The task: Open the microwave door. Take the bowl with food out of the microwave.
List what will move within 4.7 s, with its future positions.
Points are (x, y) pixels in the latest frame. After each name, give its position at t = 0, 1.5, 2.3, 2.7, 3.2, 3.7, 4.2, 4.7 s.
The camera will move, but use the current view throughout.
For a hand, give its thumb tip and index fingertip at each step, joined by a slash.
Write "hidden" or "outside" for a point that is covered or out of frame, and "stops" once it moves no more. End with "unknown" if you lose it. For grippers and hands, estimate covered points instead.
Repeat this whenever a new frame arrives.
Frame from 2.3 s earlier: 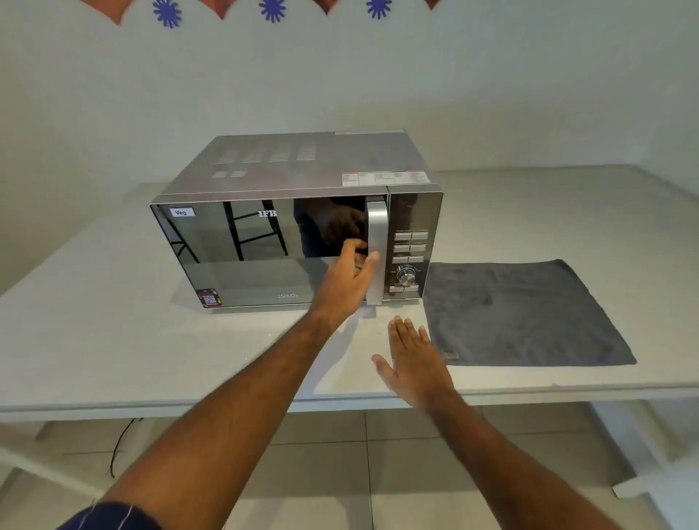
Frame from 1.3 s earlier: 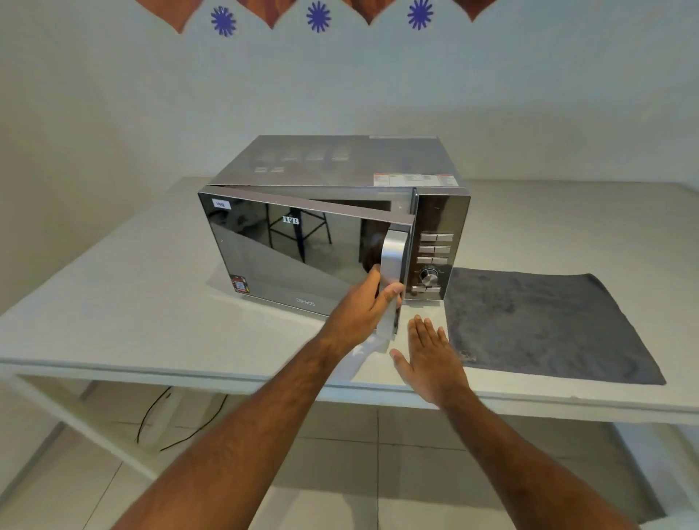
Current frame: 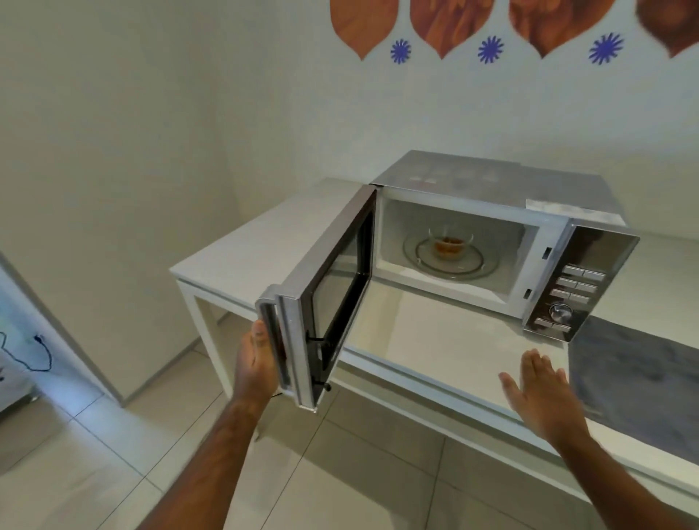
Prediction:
microwave door: (333, 290) (320, 268) stops
glass bowl of orange food: (449, 244) (449, 244) (449, 244) (449, 244) (449, 244) (450, 242) (452, 248) (459, 289)
left hand: (259, 317)/(293, 331) (433, 287)/(435, 297) (427, 242)/(428, 244) (430, 229)/(427, 240) (433, 229)/(433, 238) (433, 226)/(433, 233) (434, 236)/(436, 237) (440, 275)/(440, 277)
right hand: (505, 374)/(531, 355) (482, 341)/(482, 341) (466, 254)/(464, 255) (469, 237)/(466, 245) (465, 236)/(467, 236) (466, 234)/(468, 238) (472, 248)/(472, 245) (484, 288)/(488, 285)

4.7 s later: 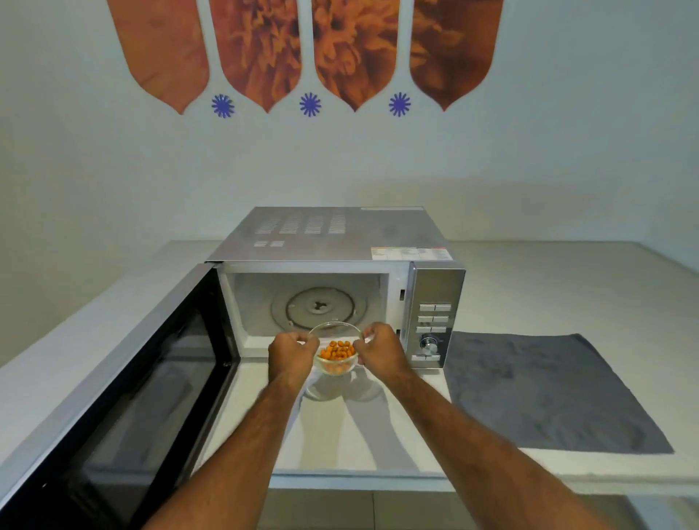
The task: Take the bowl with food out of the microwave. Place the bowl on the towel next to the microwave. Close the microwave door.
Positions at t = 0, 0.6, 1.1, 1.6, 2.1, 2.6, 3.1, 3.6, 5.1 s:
microwave door: (137, 407) (137, 407) (137, 407) (137, 407) (137, 407) (137, 407) (137, 407) (148, 422) (299, 342)
glass bowl of orange food: (336, 349) (426, 384) (493, 391) (501, 398) (509, 398) stops
left hand: (313, 343)/(314, 343) (402, 370)/(402, 367) (472, 377)/(480, 390) (483, 385)/(491, 391) (444, 362)/(453, 376) (350, 356)/(347, 343) (205, 280)/(203, 269) outside/(5, 463) (394, 358)/(396, 348)
right hand: (359, 343)/(362, 338) (447, 380)/(451, 376) (520, 388)/(526, 386) (531, 397)/(535, 395) (490, 383)/(493, 383) (381, 431)/(390, 419) (377, 434)/(383, 404) (375, 434)/(382, 403) (422, 385)/(404, 394)

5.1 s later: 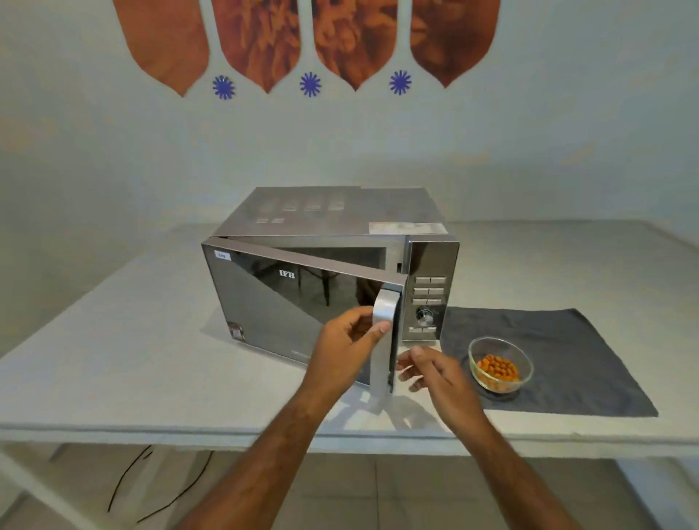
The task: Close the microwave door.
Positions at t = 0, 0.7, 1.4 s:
microwave door: (300, 311) (310, 292) (308, 291)
left hand: (387, 321)/(389, 311) (402, 279)/(397, 269) (402, 274)/(396, 265)
right hand: (415, 349)/(398, 357) (401, 319)/(397, 321) (401, 312)/(399, 310)

